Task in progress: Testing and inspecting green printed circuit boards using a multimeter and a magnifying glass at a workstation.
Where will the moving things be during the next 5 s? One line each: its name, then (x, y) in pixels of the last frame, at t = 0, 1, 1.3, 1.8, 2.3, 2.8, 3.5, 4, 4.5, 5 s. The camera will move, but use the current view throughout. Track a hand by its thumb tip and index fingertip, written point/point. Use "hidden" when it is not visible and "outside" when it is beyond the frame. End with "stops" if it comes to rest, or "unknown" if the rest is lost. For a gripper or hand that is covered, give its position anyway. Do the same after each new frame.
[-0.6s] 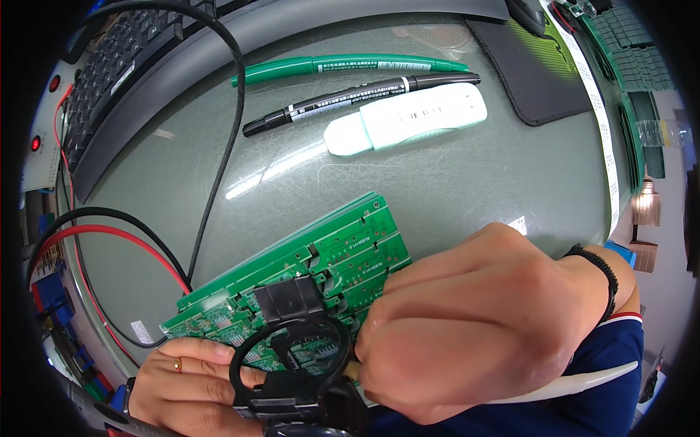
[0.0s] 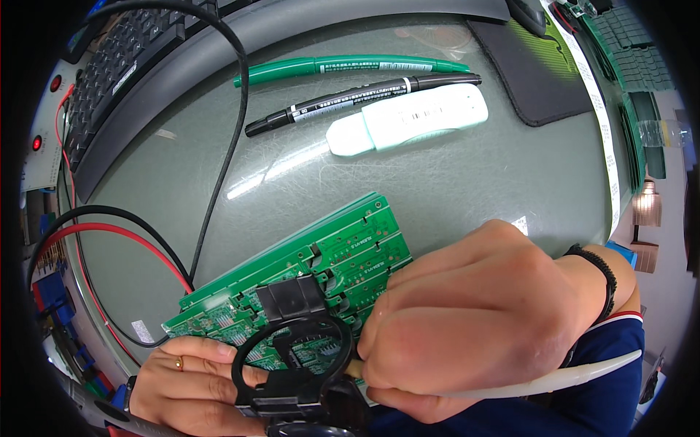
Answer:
black folding magnifier: (295, 354) (295, 354) (295, 354) (295, 354) (532, 66) stops
white-handled craft knife: (514, 388) (504, 378) (513, 382) (471, 372) (567, 88) (504, 388) (556, 294) (500, 293) (504, 298) (501, 303)
red multimeter probe: hidden hidden outside (182, 408) (186, 397) (183, 410) (148, 362) (181, 349) (183, 356) (185, 357)
gray multimeter probe: (118, 417) (121, 421) (124, 425) (156, 367) (156, 356) (153, 365) (497, 279) (481, 282) (483, 285) (475, 288)
green circuit board panel: (313, 286) (313, 286) (313, 286) (313, 286) (313, 286) (313, 286) (290, 345) (292, 329) stops
left hand: outside/(257, 417) outside/(242, 410) outside/(254, 414) (235, 428)/(291, 407) (225, 416)/(289, 396) (225, 425)/(283, 407) (220, 387)/(213, 366) (253, 360)/(214, 319) (262, 368)/(214, 338) (260, 362)/(218, 346)
right hand: (383, 366)/(399, 367) (383, 372)/(393, 367) (392, 375)/(404, 375) (364, 427)/(365, 373) (512, 94)/(551, 50) (424, 418)/(429, 400) (391, 360)/(456, 283) (378, 339)/(428, 297) (378, 335)/(428, 300) (376, 337)/(423, 304)

